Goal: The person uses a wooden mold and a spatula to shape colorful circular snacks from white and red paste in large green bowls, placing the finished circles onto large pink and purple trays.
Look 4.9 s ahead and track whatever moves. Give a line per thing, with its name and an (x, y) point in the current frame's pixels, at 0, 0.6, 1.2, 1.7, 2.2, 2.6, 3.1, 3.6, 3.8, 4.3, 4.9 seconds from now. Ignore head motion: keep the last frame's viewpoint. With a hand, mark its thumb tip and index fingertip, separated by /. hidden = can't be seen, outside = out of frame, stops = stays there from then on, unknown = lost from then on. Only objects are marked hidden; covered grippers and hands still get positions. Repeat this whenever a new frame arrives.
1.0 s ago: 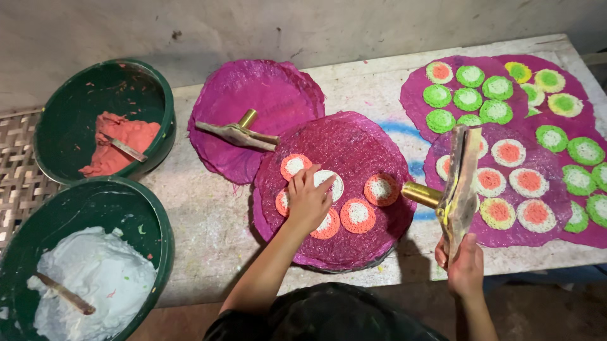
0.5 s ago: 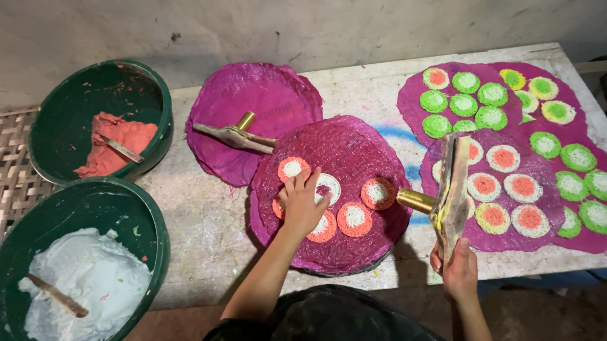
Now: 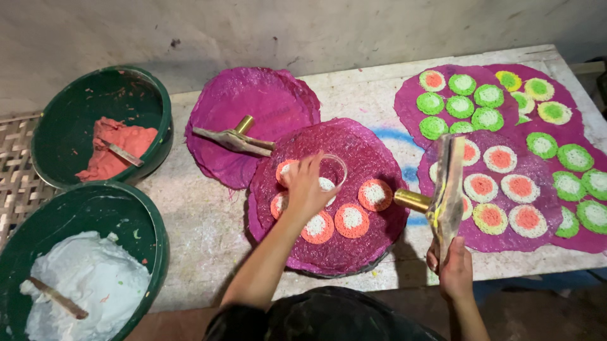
wooden press mold with brass barrel and yellow trim: (444, 206) (346, 319) outside outside outside outside outside outside outside outside outside
thin shaping ring: (329, 171) (342, 142) stops
wooden spatula with white paste smears: (57, 297) (57, 297) (57, 297) (57, 297) (57, 297) (57, 297) (57, 297) (57, 297) (57, 297) (57, 297) outside
left hand: (343, 191)/(320, 151) (352, 322)/(363, 309) (170, 322)/(180, 308) (36, 319)/(59, 298) outside outside outside outside outside outside outside
right hand: (463, 239)/(434, 249) outside/(411, 301) outside/(266, 328) outside outside outside outside outside outside outside (19, 231)/(20, 221)

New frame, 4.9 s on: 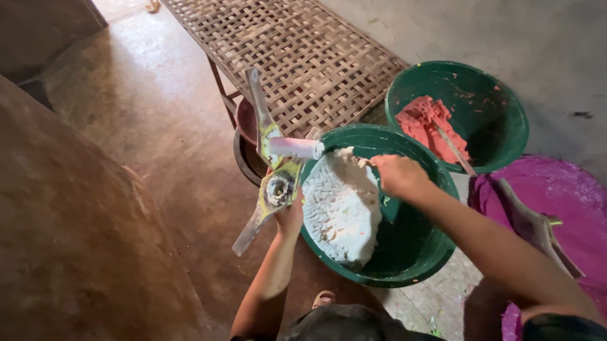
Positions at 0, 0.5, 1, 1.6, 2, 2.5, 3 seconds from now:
wooden press mold with brass barrel and yellow trim: (279, 186) (279, 181) (335, 200) (327, 173) (335, 173) (344, 176) (342, 197)
wooden spatula with white paste smears: (366, 162) (339, 214) (354, 205) (377, 192) (373, 220) (404, 214) (393, 215)
left hand: (298, 184)/(278, 166) (297, 180)/(276, 164) (353, 216)/(352, 186) (350, 185)/(339, 159) (349, 178)/(335, 143) (352, 184)/(341, 145) (360, 217)/(355, 189)
right hand: (375, 177)/(378, 170) (361, 235)/(347, 223) (387, 221)/(379, 211) (400, 244)/(393, 207) (401, 248)/(390, 218) (432, 241)/(414, 214) (447, 244)/(425, 229)

